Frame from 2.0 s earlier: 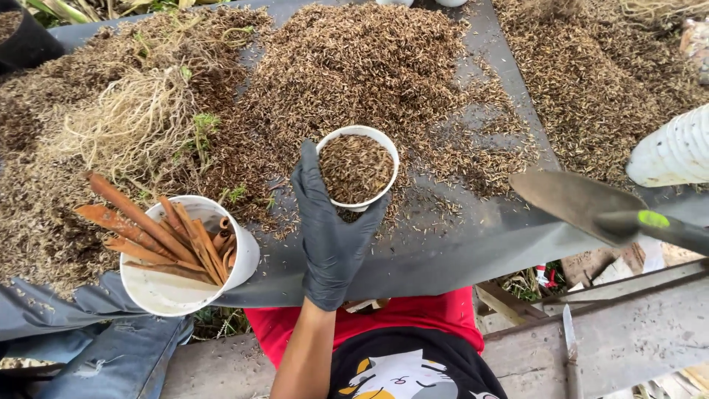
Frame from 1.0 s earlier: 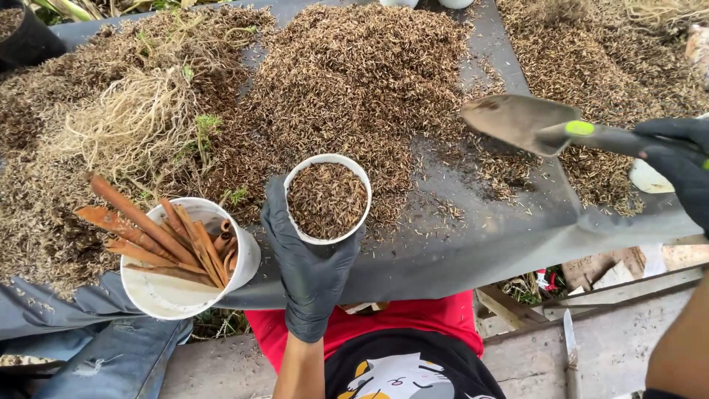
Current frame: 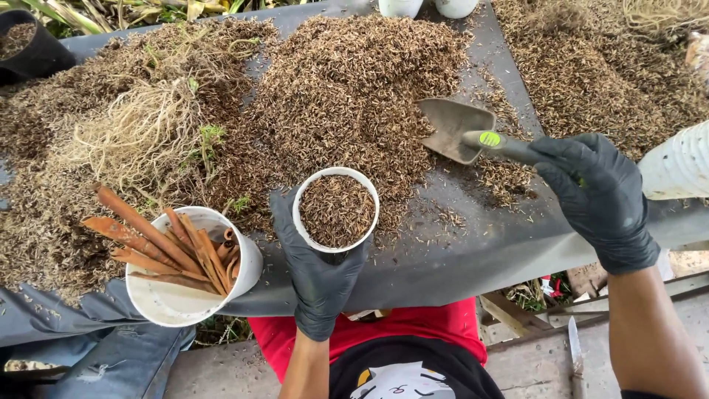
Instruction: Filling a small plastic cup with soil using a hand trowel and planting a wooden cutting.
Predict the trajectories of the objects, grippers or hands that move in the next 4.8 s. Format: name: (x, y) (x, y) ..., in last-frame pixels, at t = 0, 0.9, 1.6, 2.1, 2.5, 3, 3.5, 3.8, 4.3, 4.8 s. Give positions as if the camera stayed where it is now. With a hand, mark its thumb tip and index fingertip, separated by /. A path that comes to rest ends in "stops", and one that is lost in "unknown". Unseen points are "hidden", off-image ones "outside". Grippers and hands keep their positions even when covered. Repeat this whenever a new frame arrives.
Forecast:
small white plastic cup of soil: (336, 211) (358, 207) (418, 167) (426, 163) (427, 165) (434, 168) (429, 175) (424, 180) (419, 177) (411, 179)
hand trowel with grey and green handle: (476, 137) (483, 139) (516, 151) (537, 134) (534, 135) (520, 150) (514, 164) (504, 170) (523, 147) (516, 148)
left hand: (367, 236)/(276, 199) (381, 235)/(304, 189) (430, 195)/(375, 133) (440, 196)/(381, 135) (440, 205)/(404, 139) (449, 197)/(389, 137) (450, 198)/(382, 137) (450, 199)/(376, 144) (442, 208)/(367, 149) (433, 210)/(356, 153)
right hand: (537, 164)/(538, 142) (530, 182)/(529, 145) (589, 188)/(588, 152) (600, 182)/(611, 147) (583, 190)/(594, 157) (586, 194)/(596, 159) (591, 204)/(596, 167) (587, 205)/(592, 167) (593, 198)/(604, 161) (567, 202)/(578, 170)

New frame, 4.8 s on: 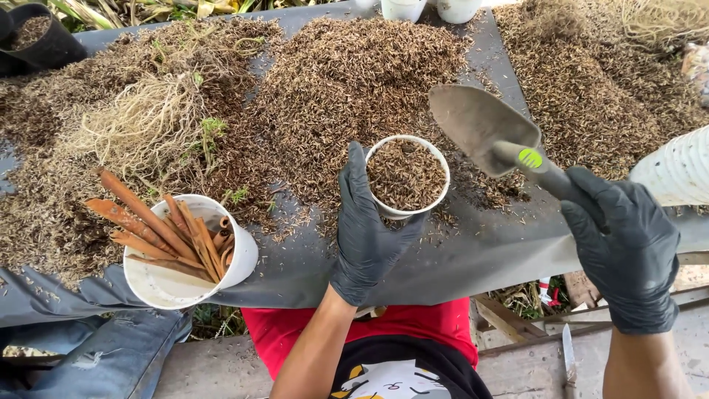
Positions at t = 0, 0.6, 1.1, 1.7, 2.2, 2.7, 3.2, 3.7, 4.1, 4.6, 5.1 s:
small white plastic cup of soil: (407, 176) (400, 180) (447, 201) (414, 197) (430, 214) (416, 204) (410, 198) (405, 200) stops
hand trowel with grey and green handle: (512, 151) (499, 157) (533, 108) (515, 106) stops
left hand: (429, 208)/(354, 150) (423, 211)/(351, 148) (455, 239)/(405, 165) (427, 232)/(385, 175) (442, 250)/(386, 182) (426, 237)/(382, 183) (421, 234)/(367, 181) (356, 274)/(350, 247) (200, 256)/(193, 238) (211, 225)/(207, 229) (153, 211)/(146, 202)
right hand: (561, 205)/(572, 174) (552, 207)/(560, 179) (575, 157)/(585, 142) (531, 158)/(549, 133) (541, 163)/(567, 134) (523, 177)/(538, 152) (540, 177)/(553, 162) (540, 177)/(530, 177) (510, 181)/(503, 178) stops

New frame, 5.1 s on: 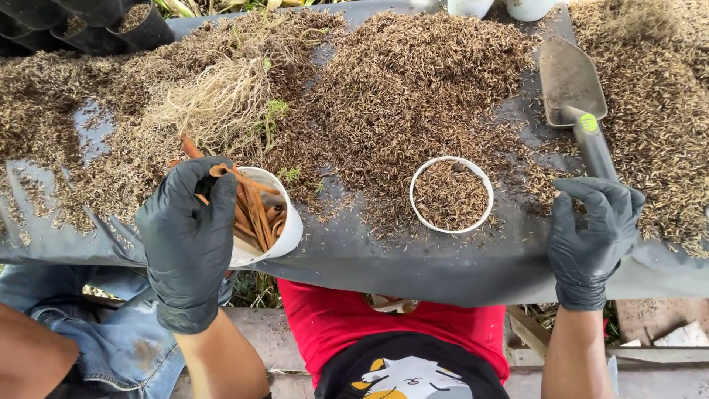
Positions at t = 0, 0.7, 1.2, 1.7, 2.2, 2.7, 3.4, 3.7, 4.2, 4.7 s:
thin orange-brown wooden cutting: hidden hidden hidden (241, 197) (242, 197) (263, 220) (273, 189) (357, 189) (426, 184) (463, 179)
left hand: (222, 176)/(218, 167) (265, 214)/(268, 195) (244, 195)/(234, 152) (246, 209)/(247, 202) (238, 212)/(245, 193) (239, 181)/(234, 191) (237, 185)/(226, 181) (333, 188)/(326, 181) (412, 183)/(418, 170) (475, 178)/(476, 169)
right hand: (567, 190)/(562, 184) (567, 187)/(560, 184) (568, 188)/(561, 184) (565, 189)/(558, 185) (563, 189)/(558, 184) (567, 187)/(557, 185) (563, 186)/(556, 183) (564, 186)/(558, 180) (566, 187)/(559, 184) (550, 191)/(555, 176)

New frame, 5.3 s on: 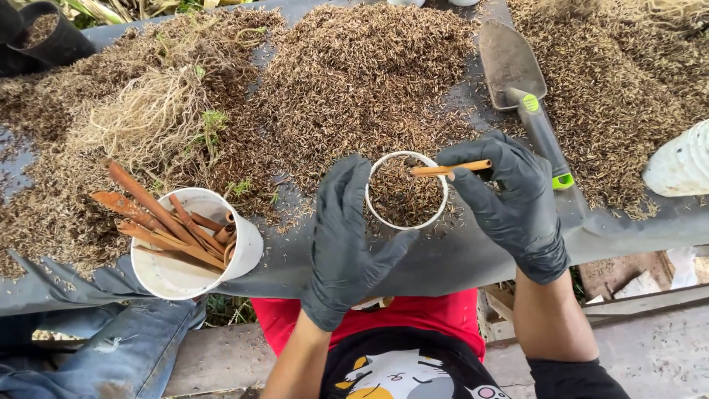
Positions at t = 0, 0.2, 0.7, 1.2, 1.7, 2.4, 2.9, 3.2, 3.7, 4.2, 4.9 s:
thin orange-brown wooden cutting: (450, 168) (445, 177) (430, 174) (429, 176) (424, 181) (417, 178) (416, 186) stops
left hand: (409, 221)/(370, 166) (422, 232)/(365, 169) (420, 231)/(368, 172) (415, 229)/(365, 174) stops
right hand: (452, 168)/(447, 157) (446, 174)/(443, 165) (426, 167)/(424, 164) (424, 168)/(424, 169) (417, 172)/(417, 172) (408, 176)/(410, 174) (412, 176)/(407, 176) (409, 179)/(410, 182) (402, 179)/(408, 182) (398, 184)/(410, 175) (399, 195)/(420, 176)

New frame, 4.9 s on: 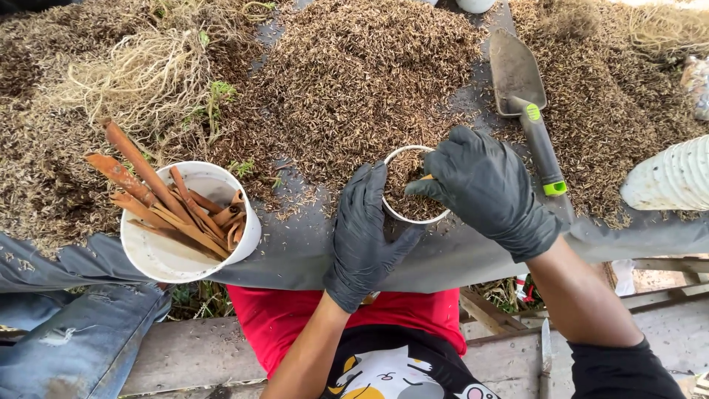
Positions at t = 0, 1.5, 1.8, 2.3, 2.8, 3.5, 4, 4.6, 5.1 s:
right hand: (412, 187)/(434, 170) (414, 171)/(448, 174) (423, 183)/(419, 157) (409, 181)/(423, 177) (422, 182)/(421, 160) (423, 187)/(431, 159) (415, 168)/(453, 174) (415, 171)/(444, 169) (424, 182)/(421, 161)

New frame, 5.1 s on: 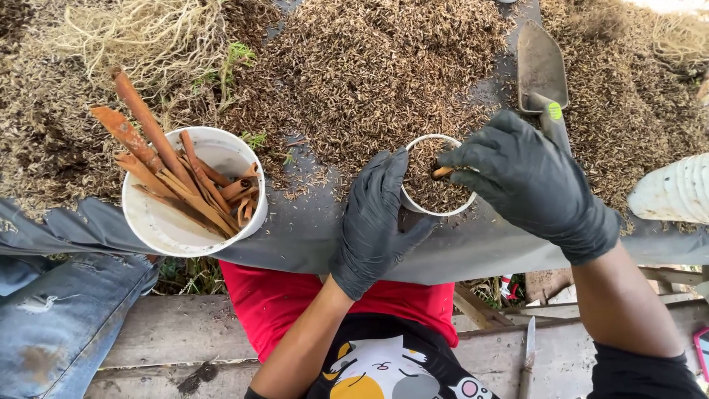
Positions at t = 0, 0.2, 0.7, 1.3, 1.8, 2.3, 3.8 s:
left hand: (437, 212)/(402, 154) (438, 212)/(401, 153) (437, 213)/(401, 154) (439, 214)/(402, 154) (435, 213)/(401, 154) (438, 213)/(404, 154) (440, 228)/(433, 173)
right hand: (446, 173)/(445, 151) (438, 177)/(446, 168) (434, 175)/(453, 156) (431, 166)/(460, 158) (442, 168)/(458, 156) (439, 163)/(452, 160) (452, 226)/(447, 204)

